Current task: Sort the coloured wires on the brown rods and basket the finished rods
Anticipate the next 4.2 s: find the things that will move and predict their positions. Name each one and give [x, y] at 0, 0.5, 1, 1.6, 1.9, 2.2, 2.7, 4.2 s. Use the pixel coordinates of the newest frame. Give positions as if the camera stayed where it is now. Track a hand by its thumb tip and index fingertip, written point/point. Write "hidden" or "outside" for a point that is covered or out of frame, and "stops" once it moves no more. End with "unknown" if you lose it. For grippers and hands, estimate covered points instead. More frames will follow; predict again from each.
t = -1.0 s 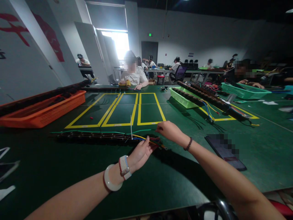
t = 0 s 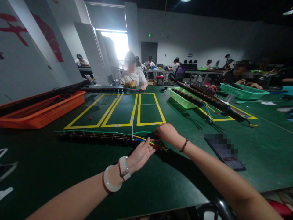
right hand: [157, 133]/[159, 134] [158, 147]/[157, 147] [161, 137]/[163, 138] [159, 135]/[162, 139] [159, 135]/[162, 140] [160, 133]/[163, 139] [159, 135]/[164, 138] [160, 140]/[168, 147]

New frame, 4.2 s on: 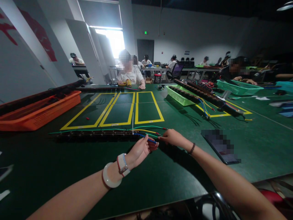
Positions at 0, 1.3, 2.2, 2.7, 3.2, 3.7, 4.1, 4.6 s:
left hand: [149, 136]/[153, 139] [152, 138]/[157, 143] [153, 139]/[157, 144] [154, 140]/[157, 144] [152, 137]/[158, 139] [148, 133]/[155, 134] [147, 134]/[152, 135] [147, 132]/[153, 133]
right hand: [158, 138]/[166, 144] [158, 141]/[152, 137] [154, 136]/[153, 126] [154, 138]/[155, 138] [153, 137]/[156, 139] [154, 139]/[151, 136] [152, 140]/[149, 137] [150, 139]/[150, 136]

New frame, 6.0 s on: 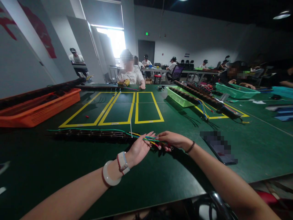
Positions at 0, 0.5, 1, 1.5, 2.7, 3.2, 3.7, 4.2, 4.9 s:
left hand: [148, 134]/[153, 131] [147, 133]/[153, 131] [146, 134]/[153, 132] [147, 134]/[153, 131] [147, 134]/[153, 133] [149, 135]/[152, 135] [148, 134]/[152, 136] [146, 133]/[150, 135] [144, 132]/[148, 136]
right hand: [155, 139]/[156, 144] [157, 141]/[156, 136] [153, 145]/[153, 144] [151, 138]/[153, 141] [154, 140]/[152, 138] [155, 140]/[156, 136] [164, 153]/[169, 150] [169, 156]/[165, 158] [164, 122]/[165, 126]

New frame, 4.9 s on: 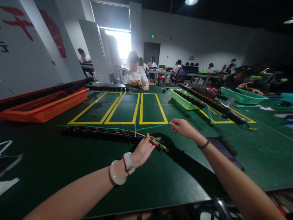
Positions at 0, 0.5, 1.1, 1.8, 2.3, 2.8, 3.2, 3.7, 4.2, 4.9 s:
left hand: [149, 133]/[153, 137] [150, 134]/[153, 137] [150, 133]/[155, 137] [151, 132]/[158, 133] [151, 135]/[154, 136] [152, 135]/[155, 136] [152, 135]/[156, 135] [152, 135]/[157, 137] [152, 135]/[156, 139] [154, 135]/[162, 141]
right hand: [169, 124]/[170, 128] [164, 129]/[164, 128] [163, 155]/[158, 150] [161, 138]/[162, 138] [160, 131]/[163, 138] [161, 134]/[166, 140] [167, 149]/[169, 152] [166, 134]/[170, 140] [164, 140]/[171, 147] [160, 136]/[166, 144]

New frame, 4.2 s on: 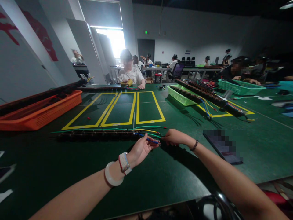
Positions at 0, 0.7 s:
left hand: [148, 134]/[152, 138] [150, 134]/[159, 139]
right hand: [162, 139]/[169, 145] [157, 135]/[163, 143]

